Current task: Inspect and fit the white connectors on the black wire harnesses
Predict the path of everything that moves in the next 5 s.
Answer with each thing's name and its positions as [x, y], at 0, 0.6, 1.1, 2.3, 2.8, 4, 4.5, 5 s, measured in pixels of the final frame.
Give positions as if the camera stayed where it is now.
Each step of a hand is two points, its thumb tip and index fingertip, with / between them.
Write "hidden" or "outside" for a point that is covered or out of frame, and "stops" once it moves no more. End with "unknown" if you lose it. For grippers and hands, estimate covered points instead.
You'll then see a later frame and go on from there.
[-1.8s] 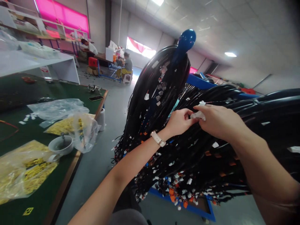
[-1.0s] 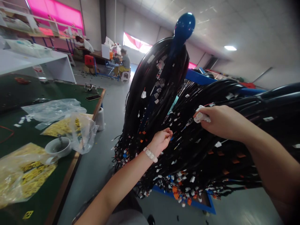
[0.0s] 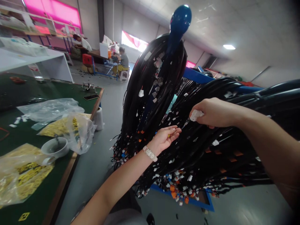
small yellow clips: [169, 136] [172, 133] [173, 129] [174, 127] hidden hidden hidden hidden
left hand: [175, 130]/[177, 127] [180, 126]/[182, 124] [182, 122]/[183, 121] [184, 121]/[185, 118] [190, 117]/[187, 118] [192, 117]/[191, 119] stops
right hand: [201, 117]/[194, 121] [199, 116]/[193, 120] [200, 117]/[194, 120] [198, 118]/[194, 120] [196, 119]/[192, 119] [194, 117]/[192, 119] stops

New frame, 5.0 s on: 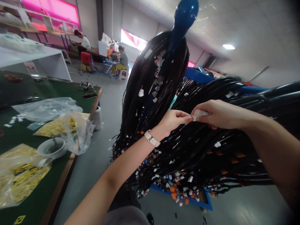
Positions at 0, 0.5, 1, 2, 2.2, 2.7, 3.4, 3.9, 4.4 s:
bunch of white connectors on black harnesses: [200, 114] [200, 115] [202, 115] [199, 116] [198, 117] [196, 120] [206, 115] stops
left hand: [194, 118]/[192, 120] [198, 118]/[194, 122] [198, 119]/[198, 115] [189, 110]/[194, 116] [188, 106]/[191, 121] [197, 108]/[199, 123] [207, 105]/[199, 119] [210, 98]/[196, 119] [210, 111]/[198, 121]

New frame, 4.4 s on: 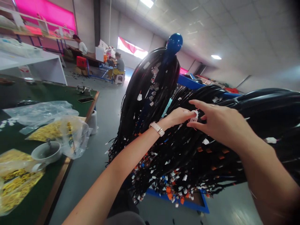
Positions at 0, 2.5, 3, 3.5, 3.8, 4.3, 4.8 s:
bunch of white connectors on black harnesses: [194, 116] [191, 120] [188, 123] [184, 127] [175, 110] stops
bunch of white connectors on black harnesses: hidden [205, 143] [207, 142] [212, 136] [214, 141] [209, 140] [195, 121]
left hand: [198, 113]/[189, 121] [191, 114]/[185, 122] [190, 116]/[188, 125] [183, 110]/[188, 121] [171, 114]/[172, 116] [186, 161]/[190, 150] [173, 125]/[177, 121]
right hand: [190, 122]/[191, 101] [203, 136]/[202, 136] [204, 138]/[202, 135] [217, 131]/[211, 130] [221, 138]/[212, 132] [217, 134]/[217, 132] [197, 118]/[204, 113]

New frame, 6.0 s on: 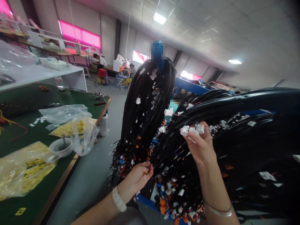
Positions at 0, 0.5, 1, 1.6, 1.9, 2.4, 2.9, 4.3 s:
left hand: [152, 172]/[151, 163] [154, 153]/[158, 158] [160, 148]/[163, 144] [169, 133]/[171, 135] [169, 132]/[171, 134] [179, 131]/[179, 130] [179, 130]/[180, 129] [185, 130]/[181, 130]
right hand: [188, 132]/[198, 126] [183, 134]/[198, 126] [181, 132]/[198, 125] [181, 131]/[199, 126] [181, 131]/[199, 126] [182, 130]/[199, 125] stops

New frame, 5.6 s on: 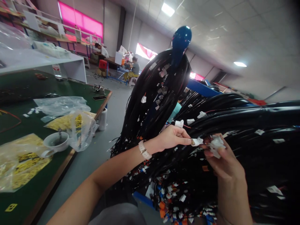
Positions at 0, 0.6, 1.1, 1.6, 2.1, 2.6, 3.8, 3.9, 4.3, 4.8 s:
left hand: [198, 144]/[192, 144] [169, 163]/[171, 153] [167, 146]/[173, 148] [171, 152]/[176, 149] [172, 150]/[176, 149] [185, 151]/[188, 147] [204, 144]/[204, 144] [204, 144]/[206, 144] [205, 143]/[206, 146] [203, 141]/[204, 143]
right hand: [216, 146]/[214, 137] [215, 145]/[217, 136] [204, 142]/[216, 137] [201, 145]/[217, 139] [200, 144]/[217, 139] [200, 144]/[217, 139] [208, 146]/[216, 139] stops

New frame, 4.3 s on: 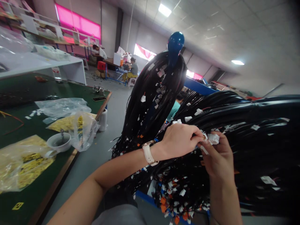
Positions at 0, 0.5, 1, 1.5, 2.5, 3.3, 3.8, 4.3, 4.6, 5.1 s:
left hand: [201, 137]/[202, 139] [199, 136]/[200, 138] [206, 139]/[204, 135] [203, 139]/[204, 138] [166, 138]/[165, 133] [161, 146]/[164, 147] [190, 149]/[190, 148] [217, 135]/[217, 138] [218, 138]/[218, 142] [219, 142]/[214, 147]
right hand: [202, 140]/[211, 133] [203, 140]/[211, 133] [202, 139]/[211, 133] [201, 141]/[211, 134] [208, 142]/[212, 133] [212, 139]/[212, 133] [213, 142]/[213, 133] [214, 141]/[212, 133] [214, 140]/[212, 134] [218, 143]/[214, 135]

